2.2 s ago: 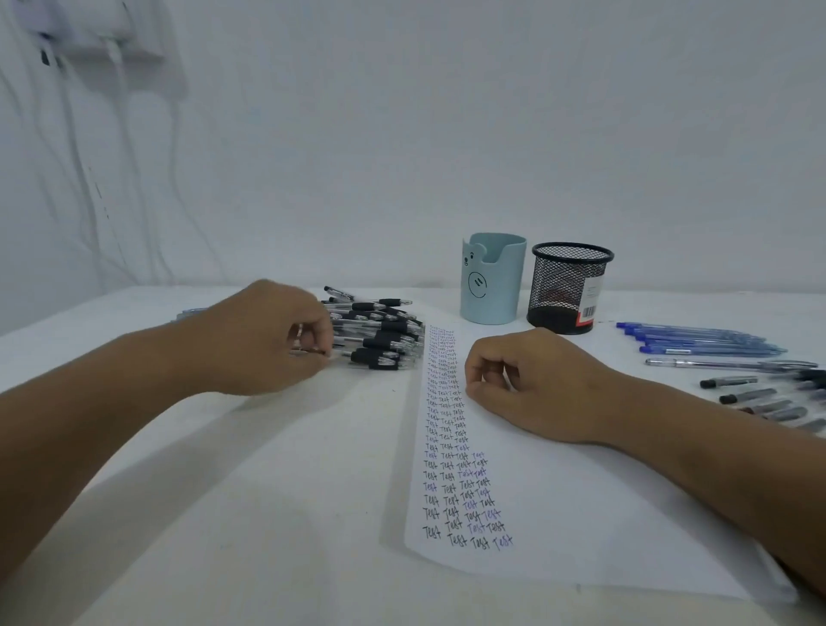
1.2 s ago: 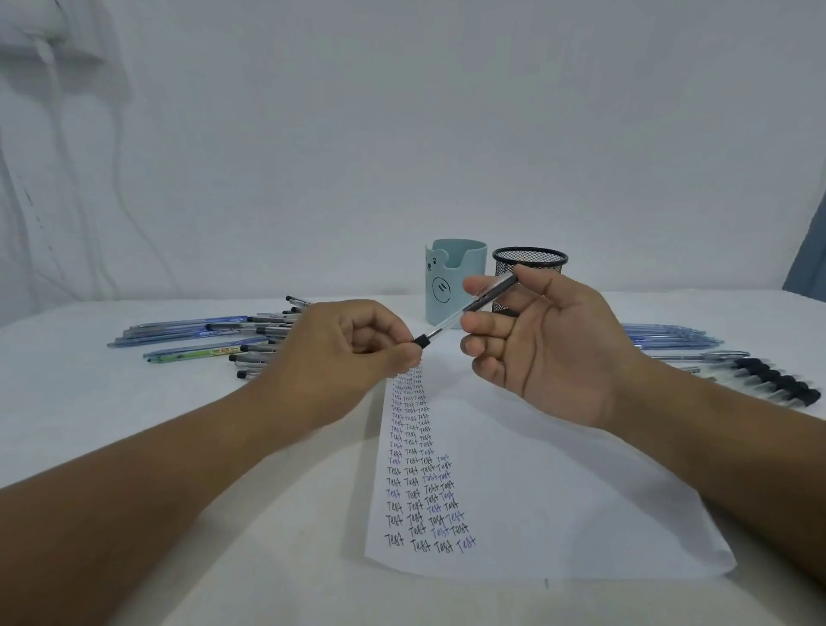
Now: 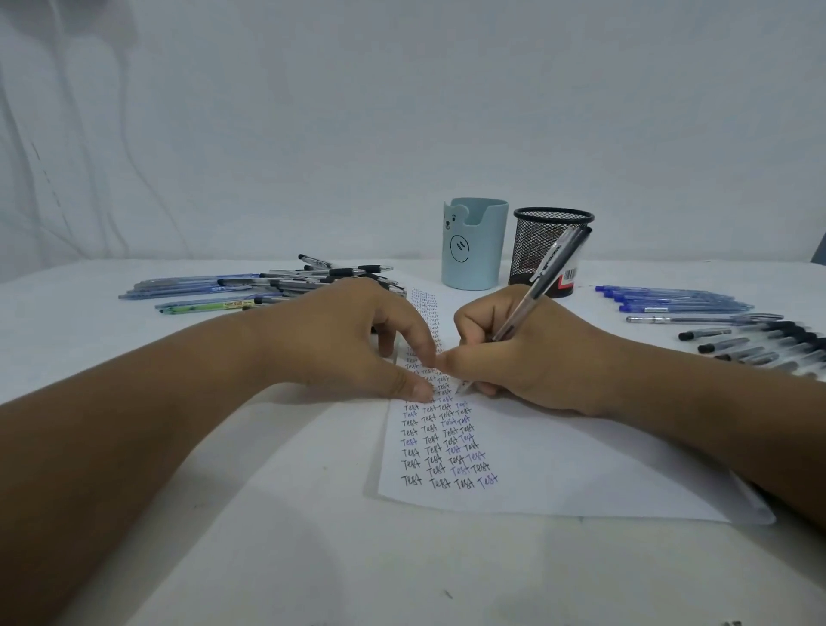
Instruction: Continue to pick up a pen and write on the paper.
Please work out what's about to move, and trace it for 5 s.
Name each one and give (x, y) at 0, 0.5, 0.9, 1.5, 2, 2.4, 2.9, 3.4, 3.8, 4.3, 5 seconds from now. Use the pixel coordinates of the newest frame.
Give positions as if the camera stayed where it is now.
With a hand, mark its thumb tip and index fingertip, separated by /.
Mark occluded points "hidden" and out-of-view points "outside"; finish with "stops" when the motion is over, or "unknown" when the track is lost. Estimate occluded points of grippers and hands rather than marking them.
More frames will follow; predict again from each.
black click pen with clear barrel: (524, 307) (521, 310) (528, 309) (532, 308) (531, 307) (529, 306) (548, 242) (516, 263) (605, 305) outside hidden
left hand: (442, 402)/(442, 367) (441, 397)/(446, 365) (442, 398)/(444, 366) (439, 395)/(442, 366) (439, 394)/(445, 367) (440, 396)/(443, 366) (439, 386)/(438, 370) (455, 363)/(428, 370) (522, 356)/(460, 360) (555, 379)/(503, 357) (459, 319)/(455, 324)
right hand: (437, 362)/(487, 371) (444, 368)/(496, 372) (445, 362)/(493, 367) (450, 365)/(497, 366) (453, 362)/(496, 364) (455, 362)/(501, 360) (471, 262)/(501, 278) (497, 273)/(486, 293) (565, 313)/(544, 304) (807, 347)/(765, 337) (592, 310)/(552, 319)

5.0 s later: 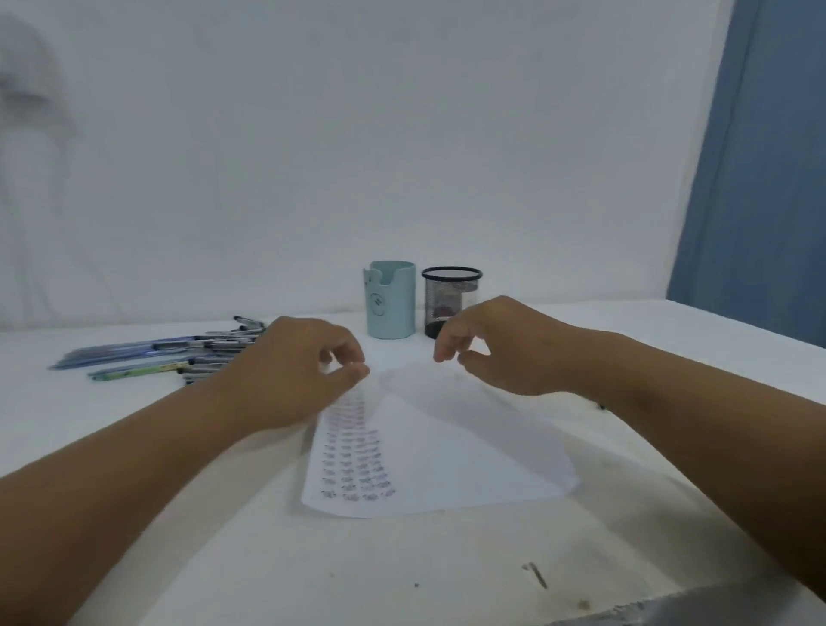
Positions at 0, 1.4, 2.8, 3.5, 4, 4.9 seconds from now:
blue click pen: hidden hidden (245, 321) (397, 300) (420, 344) (412, 348)
left hand: (364, 366)/(361, 370) (120, 344)/(137, 332) (202, 265)/(205, 299) (332, 323)/(340, 343) (350, 416)/(354, 405) (351, 420)/(353, 408)
right hand: (466, 352)/(437, 360) (311, 388)/(305, 394) (334, 356)/(322, 351) (380, 349)/(387, 359) (352, 392)/(391, 390) (357, 405)/(391, 401)

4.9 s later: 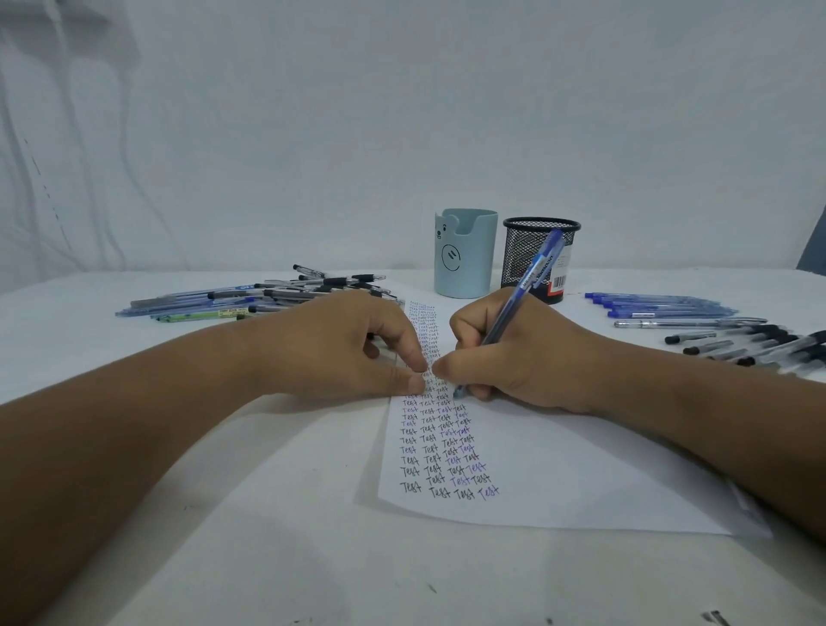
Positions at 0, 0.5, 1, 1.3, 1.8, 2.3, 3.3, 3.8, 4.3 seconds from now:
blue click pen: (512, 306) (511, 305) (512, 305) (514, 304) (523, 297) (515, 250) (647, 299) (636, 299) hidden
left hand: (432, 388)/(435, 373) (436, 392)/(434, 372) (433, 388)/(434, 371) (430, 387)/(435, 372) (432, 397)/(430, 377) (437, 383)/(442, 353) (459, 376)/(458, 342) (453, 378)/(457, 338) (330, 323)/(354, 308)
right hand: (439, 370)/(485, 369) (446, 368)/(488, 367) (447, 368)/(494, 362) (453, 365)/(494, 360) (438, 338)/(491, 355) (519, 247)/(512, 267) (642, 299)/(626, 299) (671, 294)/(622, 294) (471, 341)/(458, 339)

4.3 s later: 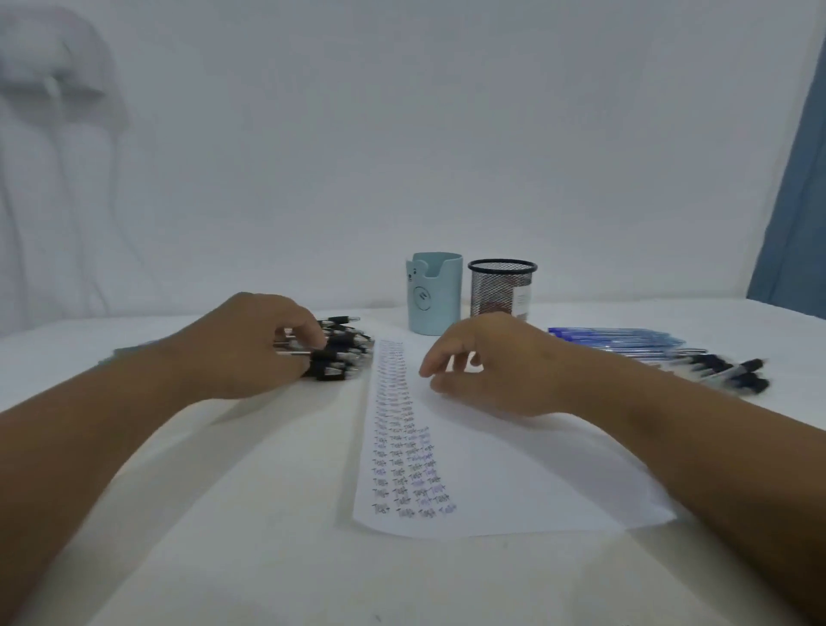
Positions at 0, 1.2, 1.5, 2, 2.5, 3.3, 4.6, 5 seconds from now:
black-grip pen with clear barrel: (310, 352) (398, 314) (415, 307) (451, 319) (471, 333) (459, 340) stops
left hand: (303, 366)/(324, 351) (376, 346)/(364, 337) (388, 346)/(379, 339) (406, 379)/(408, 338) (382, 427)/(389, 400) stops
right hand: (433, 380)/(422, 378) (454, 276)/(430, 294) (467, 262)/(419, 287) (411, 331)/(445, 316) (412, 367)/(431, 369) (403, 396)/(435, 409) (412, 392)/(449, 396) (414, 395)/(449, 396)

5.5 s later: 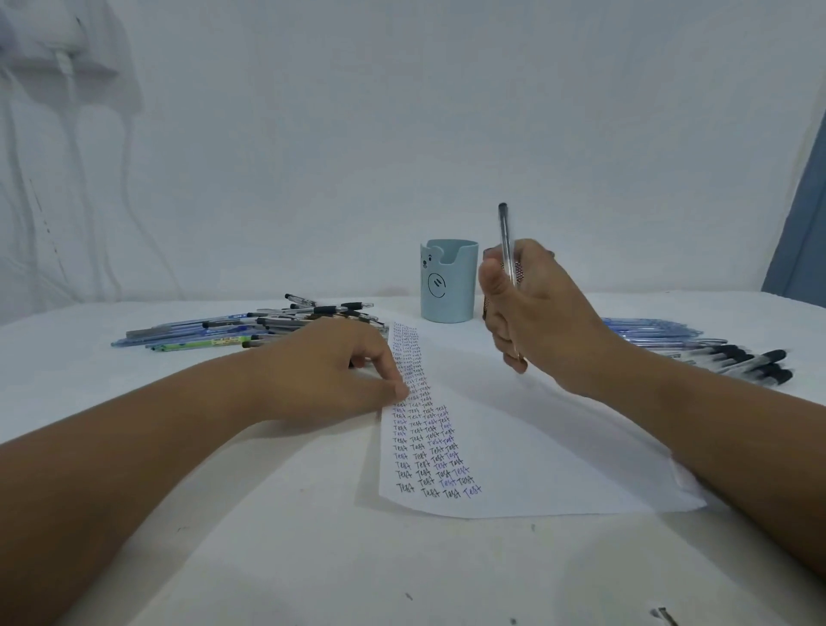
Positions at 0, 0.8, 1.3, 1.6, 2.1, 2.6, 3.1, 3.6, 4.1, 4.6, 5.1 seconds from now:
black-grip pen with clear barrel: (511, 274) (471, 316) (643, 337) (707, 361) hidden hidden hidden hidden hidden hidden (707, 362)
blue striped pen with grey end: hidden hidden hidden hidden hidden hidden hidden hidden (189, 303) (274, 268) (435, 297)
left hand: (414, 387)/(403, 385) (415, 362)/(404, 368) (471, 374)/(468, 369) (456, 367)/(448, 363) (380, 345)/(387, 344) (173, 329)/(196, 310) (180, 327)/(199, 319) (178, 333)/(185, 320) (167, 314)/(186, 321) (254, 276)/(268, 290) (413, 315)/(419, 323)
right hand: (477, 250)/(484, 274) (462, 317)/(465, 329) (637, 343)/(616, 338) (708, 358)/(675, 349) (478, 344)/(465, 347) (387, 383)/(384, 381) (389, 389)/(382, 386) (389, 389)/(381, 384) (388, 386)/(380, 383) (392, 384)/(385, 371) (453, 274)/(446, 315)

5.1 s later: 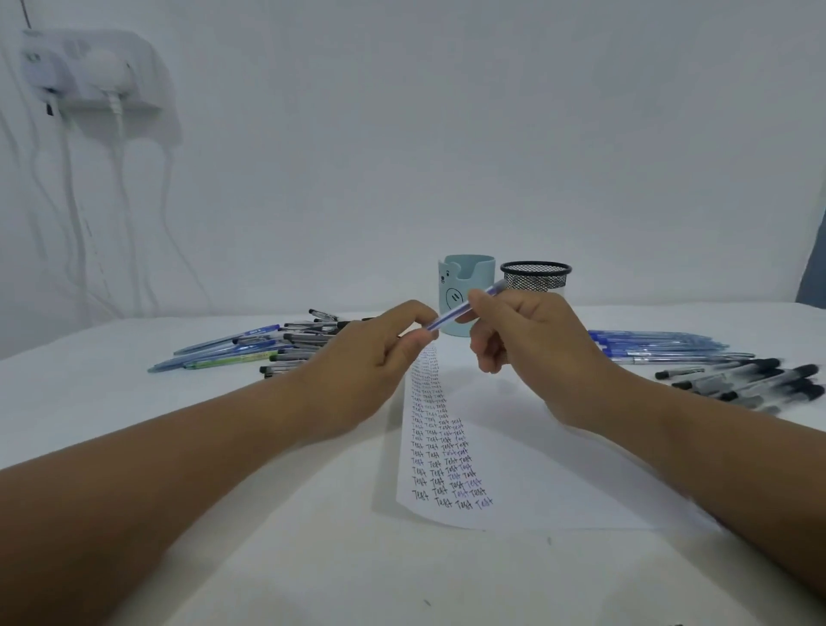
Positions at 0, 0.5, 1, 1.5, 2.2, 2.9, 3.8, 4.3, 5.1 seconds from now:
blue striped pen with grey end: (452, 314) (517, 317) (495, 334) (490, 337) (492, 336) (492, 336) (522, 318) (492, 330) (485, 316)
left hand: (431, 331)/(437, 339) (433, 421)/(434, 389) (435, 417)/(435, 393) (435, 417)/(435, 393) (436, 417)/(436, 392) (436, 417)/(437, 390) (388, 363)/(418, 333) (421, 366)/(433, 313) (443, 353)/(436, 348)
right hand: (469, 291)/(463, 331) (459, 338)/(484, 337) (418, 378)/(465, 383) (437, 389)/(471, 392) (441, 388)/(471, 389) (445, 385)/(478, 384) (456, 331)/(463, 339) (449, 343)/(446, 346) (458, 334)/(453, 330)

